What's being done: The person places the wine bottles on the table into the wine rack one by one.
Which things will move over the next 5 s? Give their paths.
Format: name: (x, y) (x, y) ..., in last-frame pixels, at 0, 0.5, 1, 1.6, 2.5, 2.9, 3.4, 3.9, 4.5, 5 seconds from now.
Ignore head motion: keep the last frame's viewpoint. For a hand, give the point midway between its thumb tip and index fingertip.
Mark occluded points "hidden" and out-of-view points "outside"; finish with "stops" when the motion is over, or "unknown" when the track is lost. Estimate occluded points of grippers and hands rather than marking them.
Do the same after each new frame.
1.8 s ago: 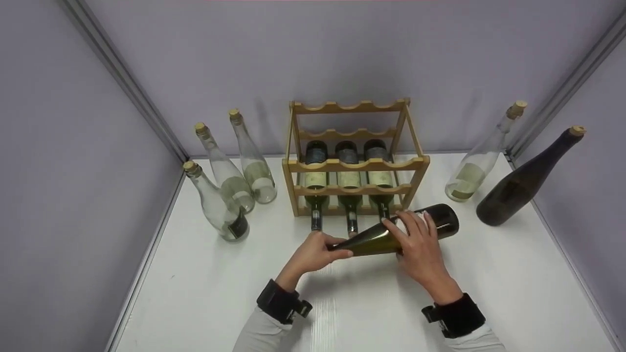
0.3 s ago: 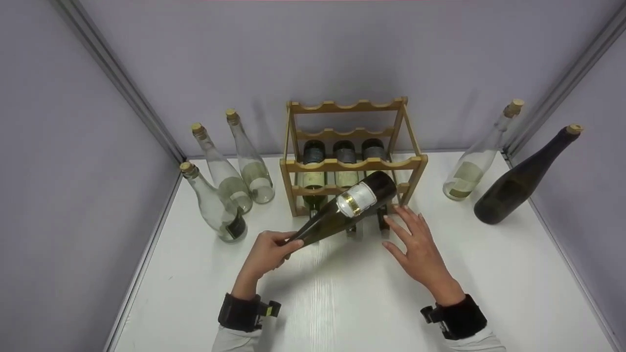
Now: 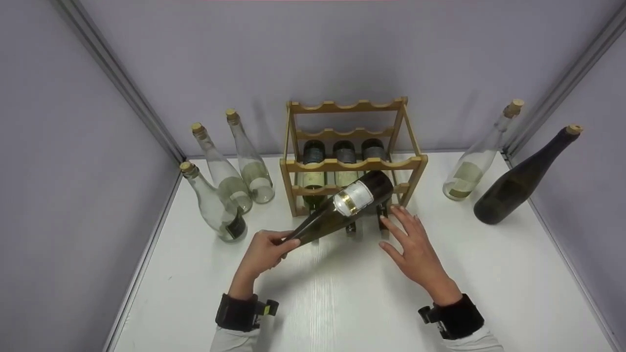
dark green wine bottle with white and gold label: (335, 212) (321, 213) (302, 216) (284, 216) (279, 217) (288, 211) (301, 198) (308, 187) (311, 177) (311, 170)
left hand: (297, 239) (280, 239) (263, 243) (245, 245) (247, 253) (260, 249) (282, 237) (299, 231) (309, 222) (309, 214)
right hand: (380, 231) (380, 232) (379, 232) (366, 234) (356, 241) (348, 243) (342, 243) (336, 245) (334, 246) unknown

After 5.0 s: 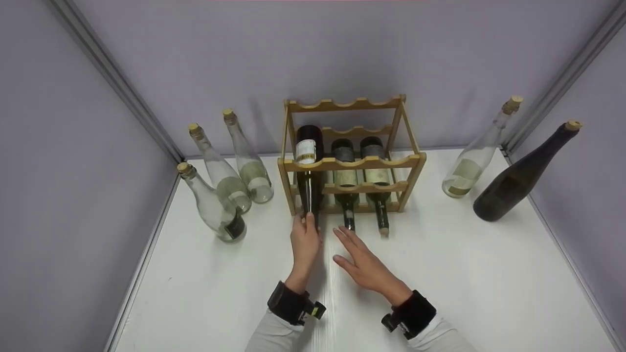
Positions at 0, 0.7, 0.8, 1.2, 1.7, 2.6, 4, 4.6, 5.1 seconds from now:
dark green wine bottle with white and gold label: (309, 169) (310, 160) (310, 159) (310, 155) stops
left hand: (308, 213) (308, 201) (308, 200) (308, 196) (304, 192) (306, 187) (287, 217) (239, 236) (218, 230)

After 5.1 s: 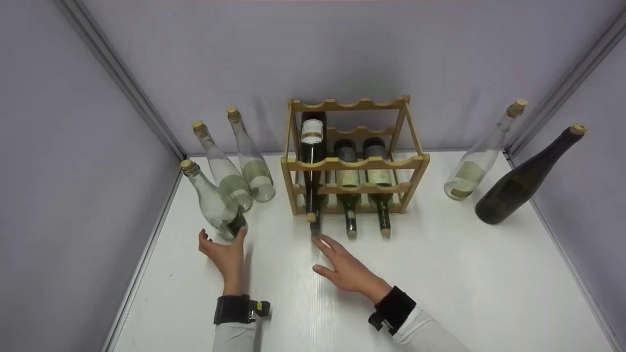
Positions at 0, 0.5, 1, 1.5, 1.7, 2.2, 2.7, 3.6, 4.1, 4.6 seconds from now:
clear wine bottle with black label: (217, 205) (217, 205) (217, 206) (218, 207) (223, 210) (244, 218) (272, 231) (280, 236) (280, 234) (289, 232)
left hand: (220, 228) (218, 212) (218, 206) (221, 208) (223, 211) (244, 218) (267, 232) (281, 234) (281, 233) (289, 233)

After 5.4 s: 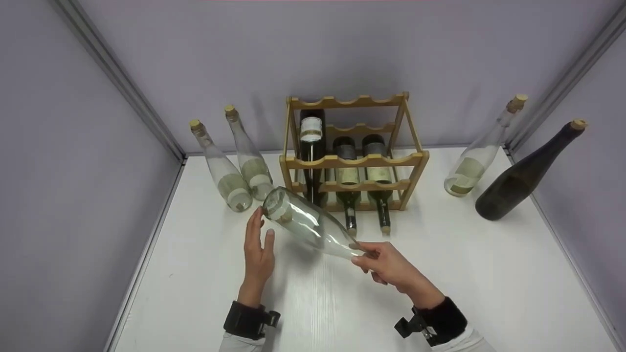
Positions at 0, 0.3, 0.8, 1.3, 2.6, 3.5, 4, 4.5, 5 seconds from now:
clear wine bottle with black label: (309, 224) (321, 221) (348, 217) (367, 210) (366, 202) (355, 191) (352, 183) (351, 174) (351, 167)
left hand: (265, 219) (270, 221) (282, 224) (285, 226) (288, 228) (290, 229) (290, 229) (295, 224) (300, 217)
right hand: (349, 255) (363, 256) (390, 251) (408, 249) (392, 246) (361, 231) (356, 226) (357, 213) (353, 204)

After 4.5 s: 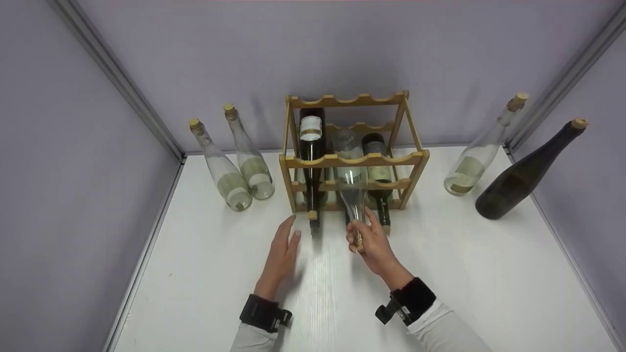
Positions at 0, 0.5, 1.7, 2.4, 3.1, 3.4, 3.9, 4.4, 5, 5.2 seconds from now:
clear wine bottle with black label: (351, 173) (351, 166) (351, 154) (347, 152) stops
right hand: (356, 212) (353, 203) (354, 184) (353, 185) (355, 185) (350, 187) (344, 192) (350, 193) (342, 197) (341, 198)

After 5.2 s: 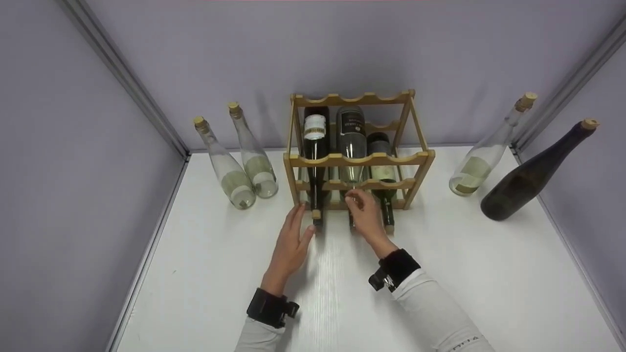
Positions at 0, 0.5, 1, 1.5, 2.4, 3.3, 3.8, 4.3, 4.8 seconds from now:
left hand: (307, 215) (307, 215) (307, 215) (309, 215) (324, 218) (351, 232) (369, 244) (379, 246) unknown
right hand: (344, 197) (344, 195) (344, 192) (344, 192) (374, 207) (428, 204) (464, 199) (500, 197) (534, 181)

